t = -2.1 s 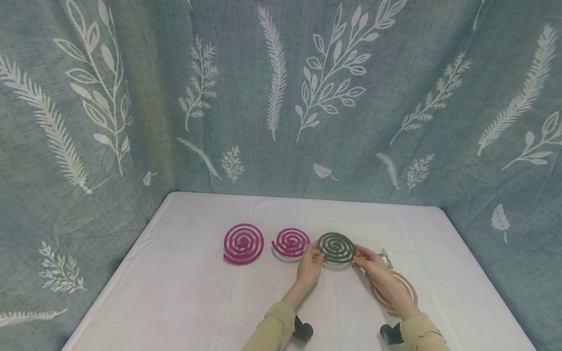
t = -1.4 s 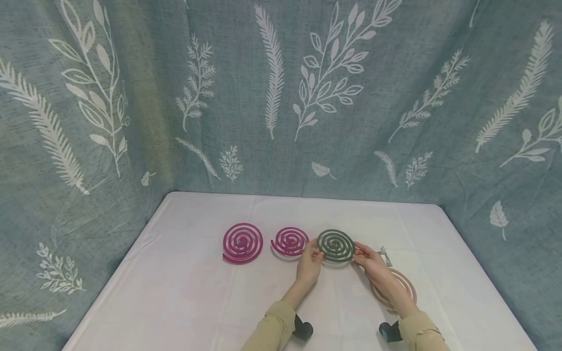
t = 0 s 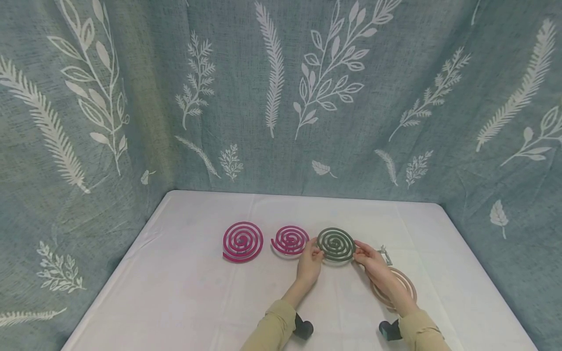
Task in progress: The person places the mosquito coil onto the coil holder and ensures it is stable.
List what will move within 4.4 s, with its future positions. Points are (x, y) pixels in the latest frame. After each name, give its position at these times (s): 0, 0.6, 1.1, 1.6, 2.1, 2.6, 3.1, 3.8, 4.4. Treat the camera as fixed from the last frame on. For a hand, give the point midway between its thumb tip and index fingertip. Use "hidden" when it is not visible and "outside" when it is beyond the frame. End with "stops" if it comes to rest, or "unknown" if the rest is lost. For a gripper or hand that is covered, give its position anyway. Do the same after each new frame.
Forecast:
left hand: (307, 243) (307, 243) (307, 243) (307, 243) (305, 246) (306, 243) (306, 244) (313, 241) (336, 254)
right hand: (341, 245) (341, 246) (340, 245) (341, 245) (341, 245) (340, 246) (340, 246) (342, 248) (367, 261)

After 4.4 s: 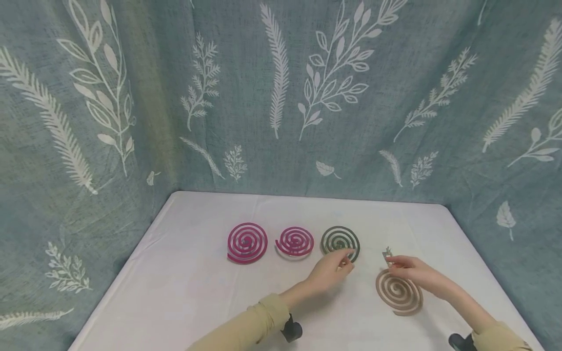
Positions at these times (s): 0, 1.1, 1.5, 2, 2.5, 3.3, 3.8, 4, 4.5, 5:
tan mosquito coil: (399, 291) (399, 291) (399, 291) (399, 290) (396, 288) (394, 288) (395, 286) (394, 279) (393, 265) (397, 251)
left hand: (341, 255) (364, 295) (366, 295) (370, 288) (369, 284) (366, 283) (364, 278) (364, 274) (362, 262) (365, 249)
right hand: (372, 262) (405, 274) (402, 275) (400, 279) (398, 284) (397, 285) (398, 281) (399, 276) (403, 262) (405, 249)

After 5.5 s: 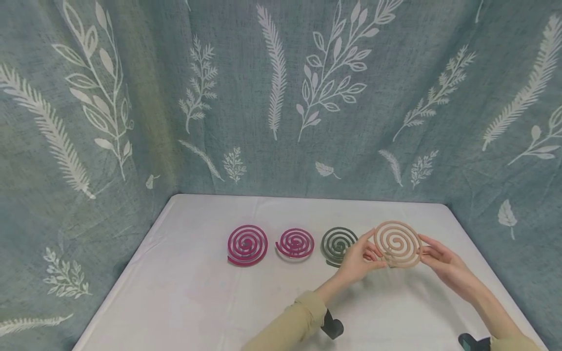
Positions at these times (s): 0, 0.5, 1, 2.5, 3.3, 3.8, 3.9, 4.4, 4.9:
tan mosquito coil: (397, 244) (394, 241) (391, 248) stops
right hand: (403, 243) (398, 242) (394, 250) stops

